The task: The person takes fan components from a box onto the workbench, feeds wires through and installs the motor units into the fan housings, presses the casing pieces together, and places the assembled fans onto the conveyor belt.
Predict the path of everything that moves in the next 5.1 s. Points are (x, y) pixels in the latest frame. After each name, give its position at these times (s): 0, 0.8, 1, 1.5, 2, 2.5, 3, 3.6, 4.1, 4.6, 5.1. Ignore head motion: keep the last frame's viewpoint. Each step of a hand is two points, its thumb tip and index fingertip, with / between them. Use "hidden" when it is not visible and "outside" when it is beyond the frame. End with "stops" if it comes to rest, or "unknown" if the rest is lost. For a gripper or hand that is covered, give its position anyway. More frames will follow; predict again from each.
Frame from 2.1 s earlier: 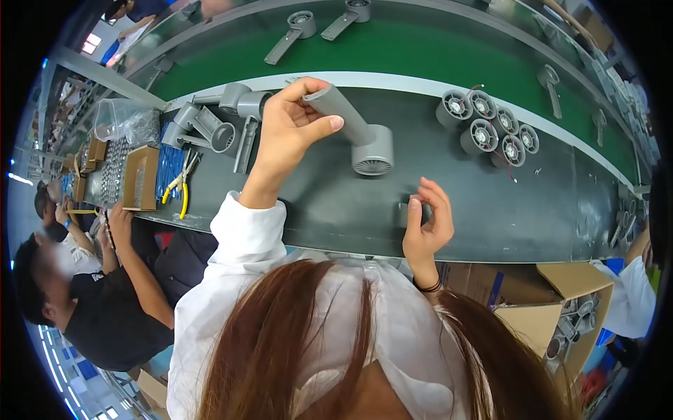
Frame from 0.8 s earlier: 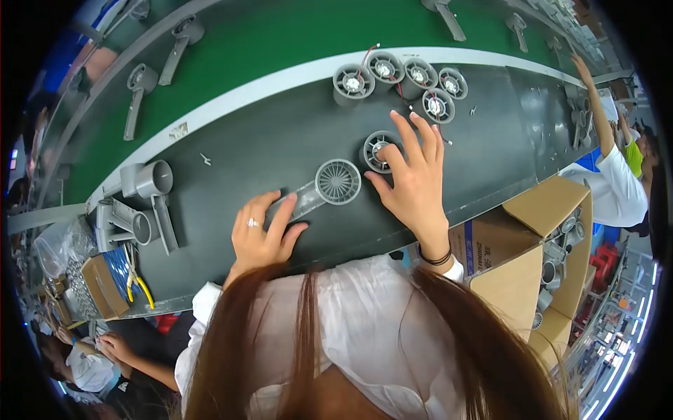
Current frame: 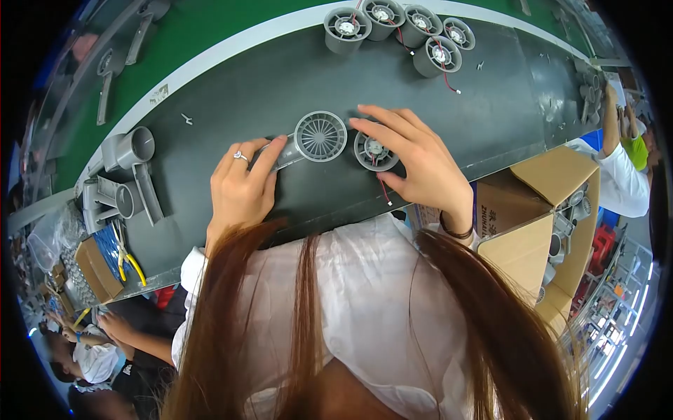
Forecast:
gray fan housing with handle: (298, 146) (296, 146) (296, 146) (296, 146) (296, 146) (296, 146) (302, 146) (312, 151) (315, 146) (309, 175) (307, 163)
round gray motor unit with red wire: (375, 148) (363, 180) (358, 183) (340, 162) (333, 167) (322, 173) (350, 162) (344, 178) (339, 169) (321, 175) (320, 153)
left hand: (268, 170)/(282, 138) (313, 186)/(319, 184) (300, 190)/(313, 197) (288, 188)/(303, 194) (286, 192)/(303, 198) (288, 198)/(297, 202) (292, 171)/(285, 140) (304, 164)/(304, 156) (305, 156)/(306, 151) (307, 164)/(305, 160) (293, 158)/(298, 150)
right hand: (384, 164)/(358, 126) (333, 191)/(373, 144) (326, 191)/(368, 135) (320, 187)/(339, 164) (320, 185)/(346, 150) (332, 183)/(319, 172) (345, 150)/(341, 146) (343, 161)/(343, 156) (330, 155)/(328, 151) (305, 162)/(301, 164) (301, 155)/(306, 110)

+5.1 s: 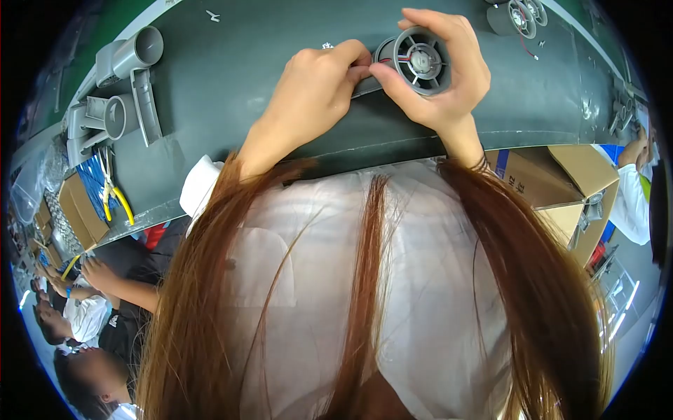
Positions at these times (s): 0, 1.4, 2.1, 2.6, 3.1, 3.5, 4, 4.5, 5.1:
gray fan housing with handle: (370, 80) (373, 106) (379, 113) (376, 113) (370, 117) (368, 114) (366, 114) (366, 116) (364, 121)
round gray motor unit with red wire: (420, 61) (417, 88) (415, 117) (410, 124) (407, 127) (404, 127) (401, 128) (401, 128) (404, 124)
left hand: (354, 70)/(362, 62) (361, 95)/(362, 85) (361, 109)/(373, 96) (350, 115)/(364, 108) (339, 130)/(350, 125) (342, 135)/(348, 130) (336, 132)/(344, 128) (335, 133)/(343, 128) (351, 125)/(355, 118)
right hand: (380, 63)/(411, 9) (432, 129)/(389, 55) (402, 144)/(396, 85) (395, 139)/(399, 93) (395, 141)/(393, 95) (392, 143)/(390, 95) (387, 148)/(387, 95) (387, 154)/(389, 92) (391, 152)/(402, 80)

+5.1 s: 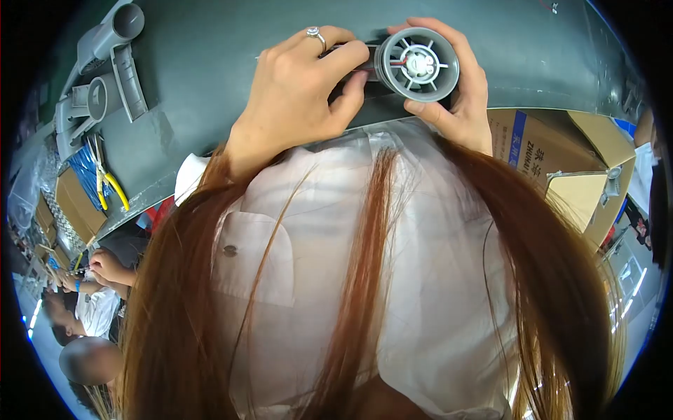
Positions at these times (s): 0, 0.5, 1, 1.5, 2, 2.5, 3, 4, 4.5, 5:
gray fan housing with handle: (370, 63) (380, 77) (387, 80) (377, 75) (371, 72) (369, 75) (367, 80) (371, 75) stops
round gray motor unit with red wire: (419, 65) (425, 62) (438, 73) (424, 72) (415, 78) (411, 79) (405, 80) (413, 75) stops
left hand: (355, 69)/(359, 60) (364, 60)/(355, 60) (372, 65)/(364, 61) (353, 62)/(359, 58) (354, 65)/(354, 65) (359, 79)/(353, 76) (358, 79)/(346, 82) (350, 76)/(333, 77) (343, 80)/(329, 81) (341, 84)/(329, 81)
right hand: (405, 98)/(412, 18) (458, 94)/(425, 11) (449, 116)/(430, 15) (408, 108)/(420, 30) (398, 107)/(404, 30) (381, 97)/(398, 40) (371, 117)/(397, 35) (388, 103)/(402, 47) (388, 104)/(399, 49) (406, 79)/(401, 51)

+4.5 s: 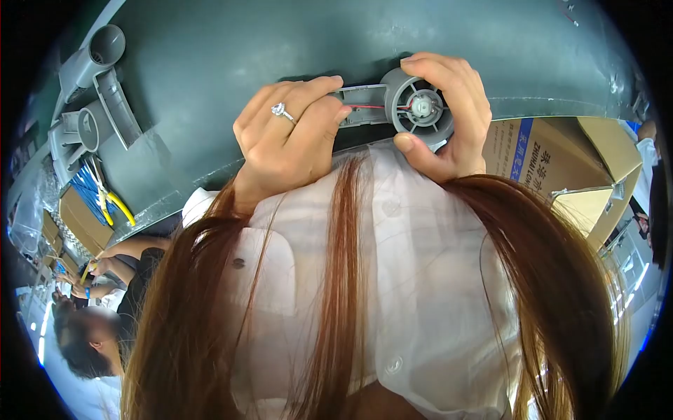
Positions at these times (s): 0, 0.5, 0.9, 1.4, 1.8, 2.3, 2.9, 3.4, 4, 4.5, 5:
gray fan housing with handle: (373, 105) (378, 105) (379, 110) outside hidden hidden hidden hidden hidden hidden hidden
gray fan housing with handle: (105, 73) (105, 73) (105, 73) (105, 73) (105, 73) (105, 73) (93, 82) (211, 47) (225, 44) outside outside
left hand: (346, 103)/(330, 106) (343, 107)/(330, 106) (336, 111)/(326, 109) (226, 41)/(222, 44) unknown
right hand: (394, 129)/(407, 70) (413, 101)/(409, 71) (418, 103)/(413, 73) (415, 54)/(419, 6) (412, 51)/(421, 11) (424, 58)/(429, 18) (439, 45)/(445, 13) outside unknown

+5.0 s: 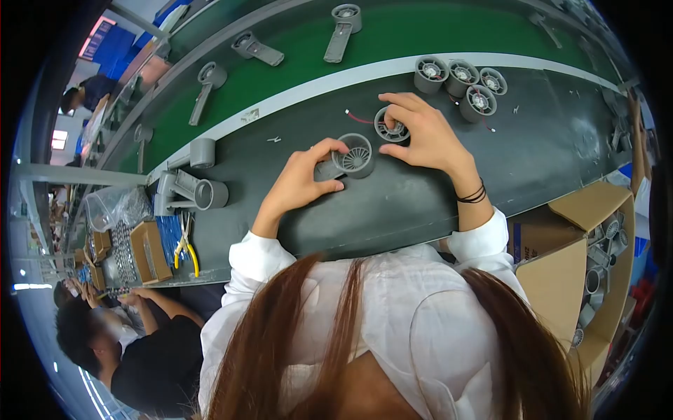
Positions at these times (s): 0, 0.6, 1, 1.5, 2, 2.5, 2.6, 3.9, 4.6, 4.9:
gray fan housing with handle: (334, 164) (362, 179) (353, 176) (353, 176) (353, 176) (353, 176) (353, 176) (363, 179) stops
round gray motor unit with red wire: (393, 123) (406, 148) (396, 167) (389, 185) (391, 193) (397, 205) (396, 208) (403, 178) (421, 204) (417, 202)
left hand: (339, 187)/(344, 151) (369, 203)/(357, 148) (360, 184)/(355, 173) (336, 191)/(349, 191) (337, 197)/(349, 198) (342, 201)/(355, 204) (341, 204)/(354, 209) (350, 197)/(346, 168) (354, 196)/(353, 174) (359, 197)/(358, 177)
right hand: (391, 144)/(396, 123) (417, 154)/(391, 126) (403, 177)/(386, 154) (378, 211)/(383, 180) (381, 227)/(386, 196) (387, 234)/(397, 199) (383, 235)/(396, 205) (395, 200)/(392, 185) (415, 192)/(423, 189) (412, 186)/(418, 186)

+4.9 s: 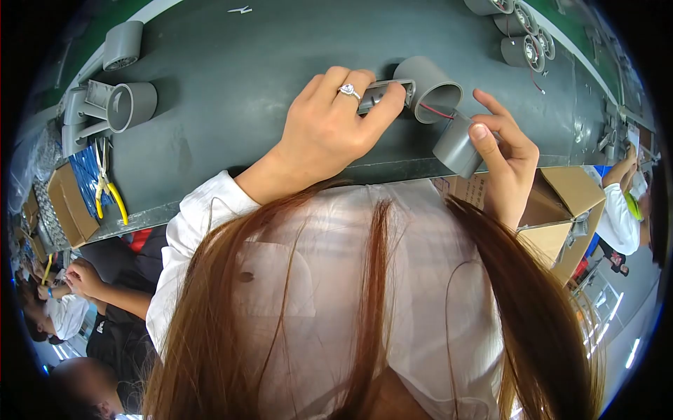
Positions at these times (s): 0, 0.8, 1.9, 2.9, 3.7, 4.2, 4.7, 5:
gray fan housing with handle: (403, 91) (412, 85) (392, 121) (393, 128) (385, 103) (381, 105) stops
round gray motor unit with red wire: (463, 145) (455, 145) (445, 130) (448, 110) (427, 89) (426, 91) (427, 102) (430, 107)
left hand: (374, 111)/(391, 86) (384, 99)/(392, 82) (375, 116)/(378, 101) (378, 116)/(376, 111) (370, 102)/(368, 92) (366, 96)/(361, 85) (366, 96)/(365, 86) (369, 102)/(368, 90)
right hand: (469, 125)/(468, 123) (450, 124)/(459, 120) (434, 151)/(444, 147) (427, 133)/(445, 131) (402, 119)/(431, 104) (432, 134)/(451, 109) (426, 147)/(451, 122) (418, 144)/(452, 129)

